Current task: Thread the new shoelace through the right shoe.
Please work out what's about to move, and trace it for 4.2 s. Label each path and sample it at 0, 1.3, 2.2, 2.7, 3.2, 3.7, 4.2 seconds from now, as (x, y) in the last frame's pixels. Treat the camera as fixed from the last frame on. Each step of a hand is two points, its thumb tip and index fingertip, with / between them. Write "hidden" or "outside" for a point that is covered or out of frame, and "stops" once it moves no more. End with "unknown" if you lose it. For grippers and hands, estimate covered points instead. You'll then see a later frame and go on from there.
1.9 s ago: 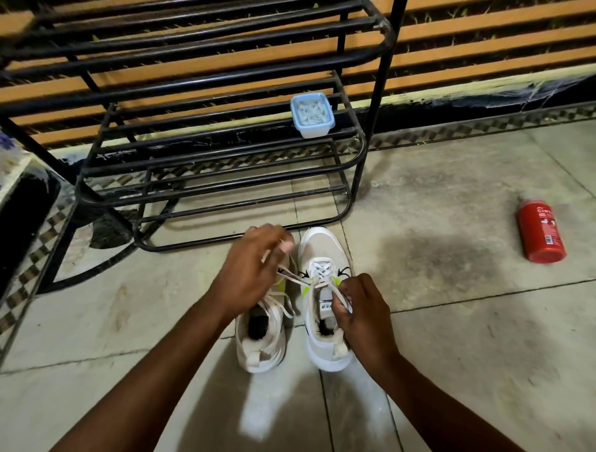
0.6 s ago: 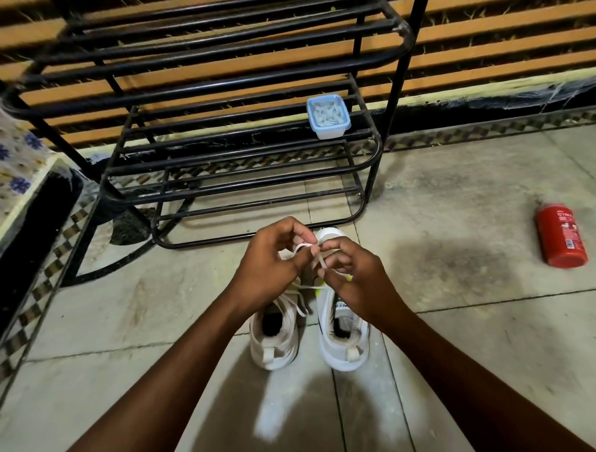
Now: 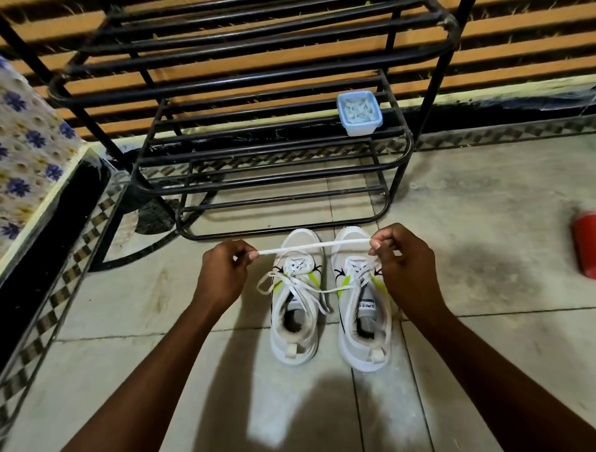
white sneaker with neon accents: (361, 299) (372, 298) (374, 302) stops
white shoelace: (345, 246) (365, 272) (364, 274) stops
left hand: (254, 254)/(257, 258) (371, 286)/(367, 289) (361, 286)/(369, 290) (360, 288)/(363, 292) stops
right hand: (382, 244)/(375, 246) (383, 294)/(382, 287) (382, 294)/(374, 287) (375, 294)/(370, 283) (375, 295)/(373, 288) stops

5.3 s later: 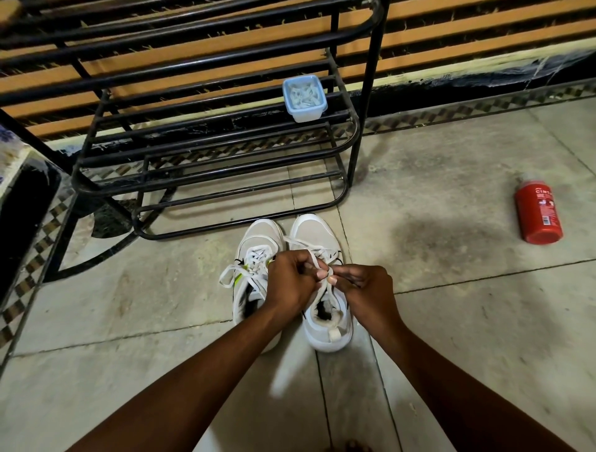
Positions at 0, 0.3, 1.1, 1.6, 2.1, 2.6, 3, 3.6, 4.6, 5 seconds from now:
white shoelace: (319, 262) (324, 260) (330, 264) (332, 257) (322, 264) (320, 265) (317, 266) (310, 258) (305, 259) (304, 257)
left hand: (320, 274)/(319, 278) (329, 273)/(324, 273) (330, 290)/(314, 279) (327, 288)/(311, 281) (328, 287)/(313, 279) (320, 283)/(310, 282) (307, 266)/(299, 274) (300, 215)/(299, 218) (261, 123)/(267, 126) (273, 112)/(269, 111)
right hand: (332, 279)/(328, 270) (346, 276)/(334, 269) (380, 236)/(382, 232) (358, 229)/(358, 240) (346, 266)/(377, 276) (334, 281)/(345, 287) (336, 292)/(347, 298) (341, 232)/(338, 239) (321, 109)/(313, 117) (310, 112)/(334, 84)

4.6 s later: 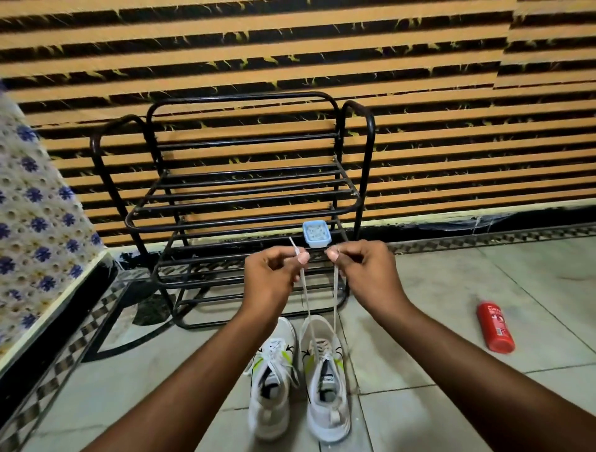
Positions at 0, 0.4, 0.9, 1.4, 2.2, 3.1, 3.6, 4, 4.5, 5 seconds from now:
white shoelace: (320, 328) (321, 324) (323, 321) (321, 320) (324, 353) (314, 352) (307, 355) (324, 341) (328, 341) (324, 334)
left hand: (302, 254)/(304, 255) (309, 250)/(308, 250) (312, 249)/(313, 250) (305, 251)/(308, 251) (310, 370)/(313, 371) (295, 333)/(303, 335) (279, 339)/(290, 342) (317, 322)/(318, 326) (330, 337)/(327, 338) (315, 332)/(320, 327)
right hand: (331, 250)/(327, 253) (326, 252)/(337, 242) (328, 250)/(332, 238) (322, 249)/(330, 238) (328, 368)/(335, 356) (333, 360)/(321, 362) (316, 360)/(324, 364) (338, 331)/(326, 332) (330, 328)/(323, 327) (331, 334)/(330, 330)

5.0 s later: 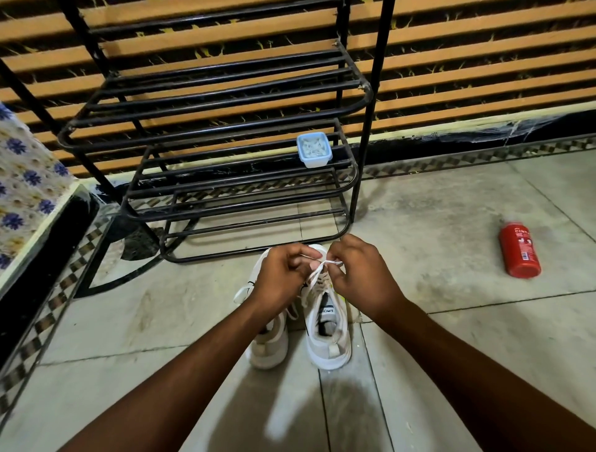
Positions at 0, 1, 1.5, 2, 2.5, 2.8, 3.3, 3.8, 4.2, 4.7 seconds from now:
white shoelace: (322, 267) (319, 271) (319, 283) (317, 294) (319, 293) (318, 294) (319, 290) (328, 272) stops
left hand: (312, 265)/(317, 259) (311, 248)/(315, 254) (272, 276)/(268, 279) (246, 303)/(245, 307) (245, 304)/(242, 308) (245, 300)/(242, 303) (295, 267)/(301, 279) (322, 271)/(324, 264) (329, 276)/(326, 249) (327, 275)/(323, 268)
right hand: (331, 267)/(329, 264) (333, 266)/(332, 266) (355, 274)/(367, 281) (385, 306)/(392, 308) (386, 307)/(392, 308) (384, 310)/(391, 312) (344, 297)/(346, 304) (338, 267)/(333, 258) (341, 274)/(337, 271) (331, 269)/(336, 273)

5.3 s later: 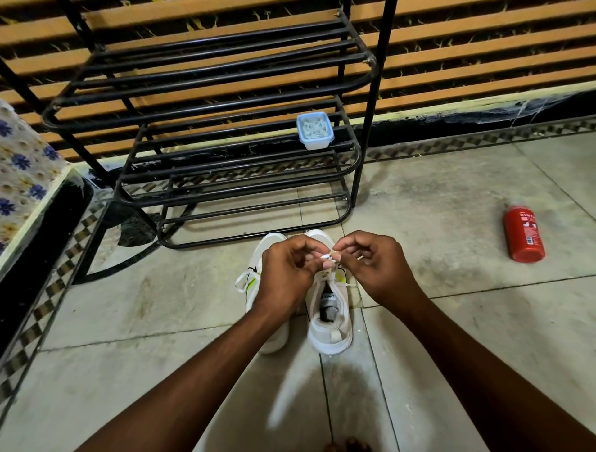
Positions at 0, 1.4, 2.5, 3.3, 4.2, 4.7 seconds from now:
white shoelace: (329, 260) (332, 258) (323, 264) (323, 278) stops
left hand: (331, 263)/(329, 255) (334, 251)/(325, 259) (311, 266)/(317, 254) (262, 301)/(269, 284) (253, 305)/(259, 287) (253, 308)/(258, 291)
right hand: (337, 254)/(336, 251) (338, 253)/(340, 250) (332, 257)/(329, 252) (385, 279)/(376, 282) (388, 285)/(378, 285) (386, 284)/(377, 286)

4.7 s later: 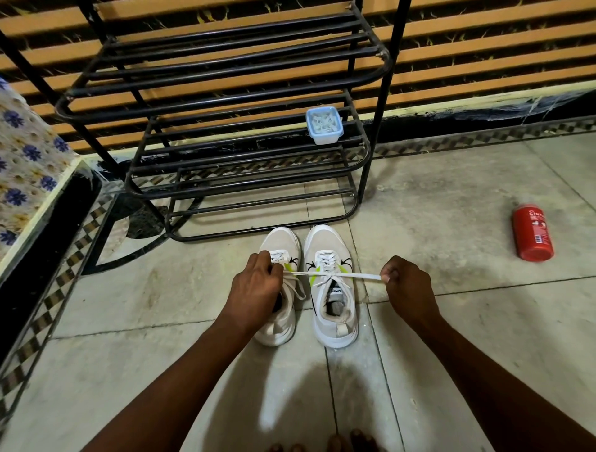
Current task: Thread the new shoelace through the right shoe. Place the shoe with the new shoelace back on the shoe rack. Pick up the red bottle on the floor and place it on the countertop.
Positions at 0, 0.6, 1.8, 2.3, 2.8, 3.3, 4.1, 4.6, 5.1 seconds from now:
white sneaker with neon accents: (331, 286) (331, 287) (317, 178) (297, 88) (266, 39) (260, 30) (270, 23) (270, 23) hidden
white sneaker with neon accents: (282, 288) (272, 277) (133, 211) (114, 88) (179, 50) (192, 41) (187, 41) (187, 41) hidden
white shoelace: (329, 273) (327, 269) (309, 92) outside outside outside outside outside hidden
left hand: (261, 301)/(265, 284) (298, 314)/(288, 306) (183, 223)/(190, 185) (133, 67)/(141, 36) (171, 37)/(174, 10) (192, 27)/(183, 7) outside (513, 121)/(509, 103) (546, 226)/(530, 216)
right hand: (393, 280)/(385, 281) (348, 299)/(350, 302) (317, 198)/(329, 179) (282, 79)/(325, 50) (248, 28)/(275, 8) (246, 25)/(254, 6) outside (585, 101)/outside (556, 214)/(566, 208)

